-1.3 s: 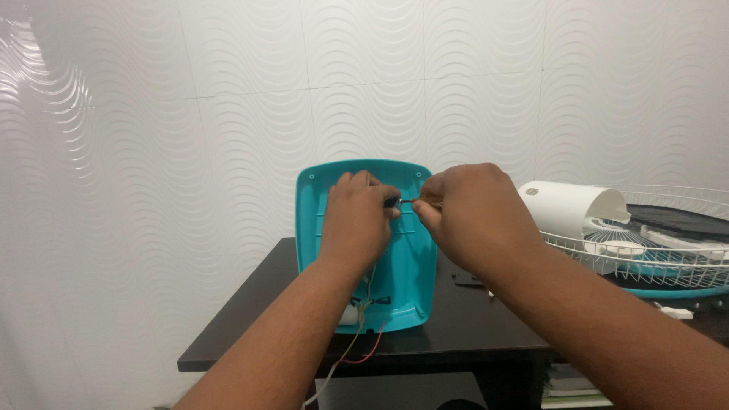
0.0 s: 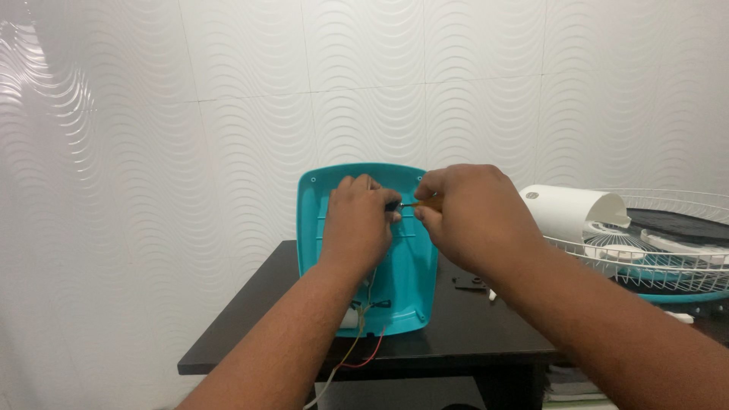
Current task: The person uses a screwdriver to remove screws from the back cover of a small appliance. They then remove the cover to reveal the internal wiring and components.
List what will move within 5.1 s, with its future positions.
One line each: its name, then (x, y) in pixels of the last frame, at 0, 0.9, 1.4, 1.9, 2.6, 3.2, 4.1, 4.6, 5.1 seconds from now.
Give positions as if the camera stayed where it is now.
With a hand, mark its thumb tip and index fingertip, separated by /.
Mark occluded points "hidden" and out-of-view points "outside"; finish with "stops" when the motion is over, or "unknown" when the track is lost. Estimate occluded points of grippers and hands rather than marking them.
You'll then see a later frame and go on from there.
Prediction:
yellow-handled screwdriver: (434, 204) (436, 203) (436, 203) (436, 204) (439, 208) (438, 210) (463, 260) (439, 306) (443, 308)
right hand: (417, 212)/(424, 197) (415, 210)/(439, 204) (415, 211)/(437, 205) (413, 216)/(433, 203) (422, 207)/(437, 204) (423, 217)/(428, 208) (479, 273)/(478, 263) (435, 308)/(446, 304) (402, 206)/(411, 204)

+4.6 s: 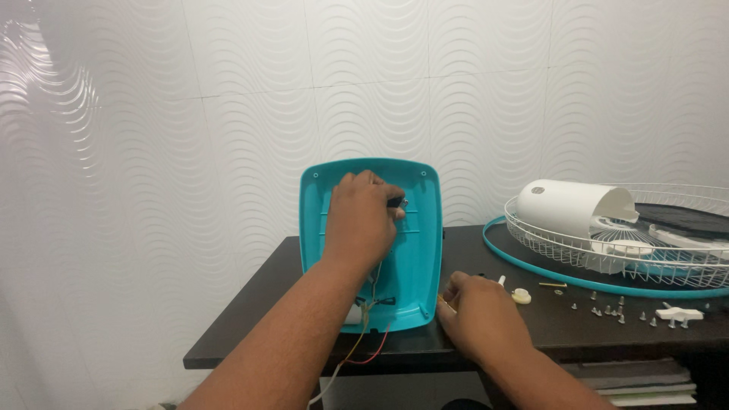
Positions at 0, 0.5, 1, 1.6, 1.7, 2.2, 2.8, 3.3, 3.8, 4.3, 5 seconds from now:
teal plastic fan base: (371, 245) (372, 246) (374, 246) (370, 243) (367, 242) (364, 240) (362, 241) (369, 237) (369, 237) (342, 228) (327, 227)
black switch block with wires: (390, 202) (390, 203) (393, 205) (389, 202) (386, 201) (377, 196) (372, 198) (326, 262) (346, 310) (342, 303) (314, 297)
small silver screw: (404, 202) (404, 201) (406, 204) hidden hidden hidden hidden (543, 302) stops
left hand: (401, 209)/(402, 195) (398, 210)/(404, 196) (394, 213)/(401, 201) (384, 212)/(394, 195) (384, 211)/(393, 193) (381, 211)/(384, 184) (382, 215)/(381, 183) (356, 259)/(331, 244) (374, 312)/(348, 290) (365, 311)/(338, 294) (333, 303)/(318, 286)
right hand: (441, 306)/(452, 301) (408, 204)/(417, 202) (407, 206)/(418, 208) (461, 234)/(469, 230) (496, 246)/(500, 236) (542, 304)/(546, 305) (523, 288)/(527, 287) (424, 296)/(425, 266) (390, 321)/(387, 292) (397, 321)/(394, 305) (409, 308)/(402, 306)

